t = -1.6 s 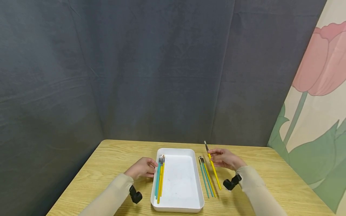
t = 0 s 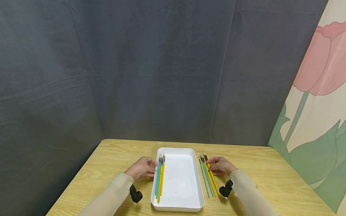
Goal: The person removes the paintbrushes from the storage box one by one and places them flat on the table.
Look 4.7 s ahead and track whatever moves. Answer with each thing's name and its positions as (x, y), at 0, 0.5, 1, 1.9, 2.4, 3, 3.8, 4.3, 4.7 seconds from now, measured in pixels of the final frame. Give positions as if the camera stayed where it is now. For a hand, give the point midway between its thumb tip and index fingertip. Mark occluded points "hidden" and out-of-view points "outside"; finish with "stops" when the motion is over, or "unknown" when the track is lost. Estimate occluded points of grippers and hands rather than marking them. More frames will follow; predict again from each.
right hand: (211, 167) (211, 167) (210, 167) (212, 166) (213, 159) (194, 156) (171, 164) (167, 168) (167, 168)

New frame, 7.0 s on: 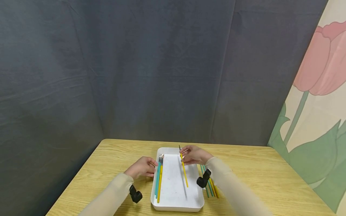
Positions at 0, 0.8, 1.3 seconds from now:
thin yellow paintbrush: (184, 167) (214, 172) (215, 175)
right hand: (185, 157) (215, 163) (215, 167)

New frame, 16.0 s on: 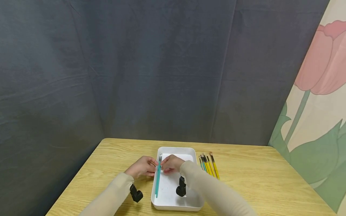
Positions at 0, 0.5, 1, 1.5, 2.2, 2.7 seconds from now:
teal paintbrush: (159, 176) (159, 176) (159, 177) (162, 177) (165, 177) (168, 170)
right hand: (164, 168) (164, 168) (164, 169) (165, 170) (166, 168) (170, 161)

